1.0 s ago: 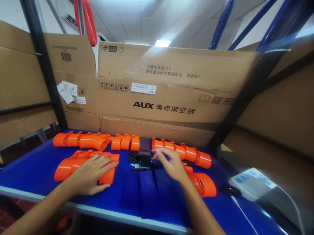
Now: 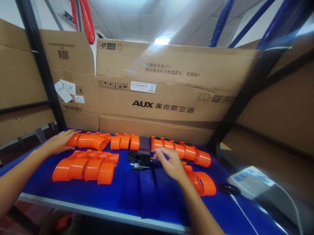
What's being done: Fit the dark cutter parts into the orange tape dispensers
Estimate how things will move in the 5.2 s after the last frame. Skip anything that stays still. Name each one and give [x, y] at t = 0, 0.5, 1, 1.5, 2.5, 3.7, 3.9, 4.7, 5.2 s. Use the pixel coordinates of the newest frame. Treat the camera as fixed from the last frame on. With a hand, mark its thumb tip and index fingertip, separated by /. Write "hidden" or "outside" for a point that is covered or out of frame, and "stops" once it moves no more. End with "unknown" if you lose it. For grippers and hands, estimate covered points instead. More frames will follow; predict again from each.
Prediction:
orange tape dispenser: [72, 140] [72, 140] [69, 141] [69, 135] [150, 164] [153, 164] [154, 164] [158, 172] [149, 168]
orange tape dispenser: hidden hidden [61, 136] [59, 136] [131, 170] [111, 168] [115, 172] [112, 170] [112, 170]
orange tape dispenser: [106, 172] [106, 172] [106, 172] [106, 172] hidden [90, 176] [90, 175] [91, 173] [91, 173]
orange tape dispenser: [93, 170] [93, 170] [93, 170] [93, 170] [93, 170] [78, 163] [79, 166] stops
orange tape dispenser: [78, 168] [78, 168] [78, 168] [78, 168] [78, 168] [65, 165] stops
orange tape dispenser: [62, 170] [62, 170] [62, 170] [62, 170] [62, 170] [50, 168] stops
black plastic cutter part: hidden hidden hidden [78, 127] [159, 140] [162, 140] [162, 140] [162, 141] [149, 140]
left hand: [76, 143]/[80, 133] [74, 144]/[80, 132] [72, 144]/[76, 133] [69, 142]/[72, 129] [136, 179]/[144, 152] [116, 178]/[126, 159] [117, 183]/[129, 164] [154, 149]/[154, 139] [146, 142]/[145, 136]
right hand: [157, 150]/[154, 156] [156, 150]/[154, 158] [156, 150]/[153, 158] [156, 150]/[154, 159] [157, 143]/[156, 139] [159, 142]/[158, 139] [159, 142]/[158, 139] [158, 144]/[156, 140] [154, 150]/[153, 145]

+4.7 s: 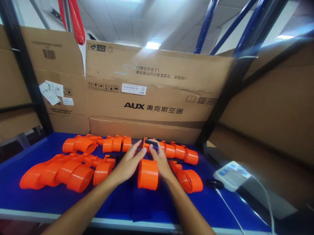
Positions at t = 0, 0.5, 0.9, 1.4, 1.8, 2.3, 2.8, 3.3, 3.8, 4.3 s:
orange tape dispenser: [148, 172] [139, 169] [141, 171] [142, 171] [136, 167] [128, 169] [131, 170] [138, 177] [141, 183] [138, 176]
black plastic cutter part: [152, 142] [140, 141] [141, 144] [141, 143] [137, 141] [130, 142] [132, 145] [138, 146] [139, 151] [136, 147]
left hand: [144, 150]/[145, 140] [136, 144]/[136, 138] [139, 147]/[137, 140] [139, 147]/[137, 140] [133, 143]/[134, 146] [129, 143]/[127, 144] [131, 145]/[128, 145] [138, 149]/[136, 145] [143, 154]/[142, 152] [138, 148]/[137, 148]
right hand: [149, 144]/[146, 141] [144, 150]/[144, 146] [144, 153]/[145, 156] [146, 153]/[144, 158] [142, 154]/[140, 151] [155, 165]/[153, 165] [154, 168]/[153, 168] [145, 155]/[145, 146] [145, 156]/[143, 149] [147, 156]/[141, 146]

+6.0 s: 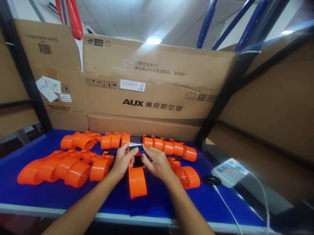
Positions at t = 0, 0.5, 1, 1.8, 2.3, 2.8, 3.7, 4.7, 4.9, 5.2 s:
orange tape dispenser: [137, 180] [133, 176] [135, 178] [126, 173] [126, 175] [129, 178] [135, 183] [133, 178] [131, 176] [131, 173]
black plastic cutter part: [135, 148] [131, 144] [136, 147] [146, 145] [139, 157] [137, 158] hidden hidden hidden hidden
thin metal cutter blade: [134, 145] [130, 142] [135, 144] [125, 140] [125, 140] [130, 142] [139, 149] [144, 146] [149, 143] [147, 149]
left hand: [137, 148]/[136, 148] [134, 144]/[132, 146] [138, 147]/[136, 147] [118, 138]/[128, 151] [118, 137]/[130, 150] [126, 140]/[132, 151] [138, 149]/[138, 149] [133, 145]/[134, 145] [129, 143]/[129, 146] [126, 142]/[127, 145]
right hand: [143, 154]/[139, 150] [149, 153]/[148, 154] [146, 151]/[143, 147] [148, 147]/[146, 144] [138, 161]/[138, 157] [141, 153]/[141, 155] [142, 150]/[141, 149] [147, 146]/[146, 146] [151, 143]/[150, 144] [148, 147]/[149, 149]

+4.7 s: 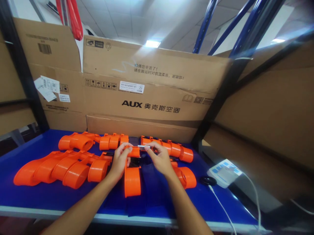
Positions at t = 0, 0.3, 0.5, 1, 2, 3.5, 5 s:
orange tape dispenser: [132, 179] [130, 176] [129, 173] [130, 174] [130, 167] [92, 140] [92, 141]
thin metal cutter blade: [143, 147] [148, 144] [145, 150] [143, 155] hidden hidden hidden
left hand: [132, 146]/[133, 146] [128, 144]/[128, 147] [125, 143]/[126, 146] [127, 142]/[128, 147] [119, 140]/[123, 141] [89, 146]/[98, 134] [90, 146]/[101, 136]
right hand: [146, 146]/[145, 147] [150, 144]/[149, 145] [147, 148]/[148, 150] [145, 152]/[143, 153] [138, 173]/[135, 151] [147, 148]/[143, 142] [145, 148]/[143, 152]

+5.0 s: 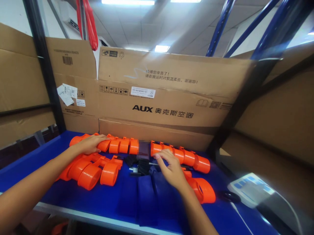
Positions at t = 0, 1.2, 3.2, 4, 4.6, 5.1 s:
orange tape dispenser: [109, 173] [109, 173] [109, 173] [109, 173] [111, 175] [134, 174]
right hand: [157, 155]/[154, 158] [155, 156]/[153, 160] [153, 157]/[152, 163] [153, 158]/[152, 163] [153, 158]/[152, 162] [156, 154]/[155, 144]

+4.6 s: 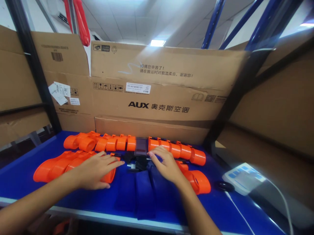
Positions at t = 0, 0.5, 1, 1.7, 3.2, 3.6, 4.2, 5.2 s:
orange tape dispenser: [108, 173] [131, 170] [152, 174] [140, 173] hidden [130, 165] [141, 180] [137, 178]
left hand: [109, 185]/[124, 163] [132, 179]/[145, 164] [150, 151]/[150, 135] [144, 146]/[142, 136] unknown
right hand: [150, 153]/[149, 158] [153, 150]/[151, 140] [152, 148]/[151, 137] [148, 154]/[146, 151] [135, 166]/[133, 166] [140, 152]/[139, 155] [147, 154]/[145, 149] [148, 158]/[144, 146]

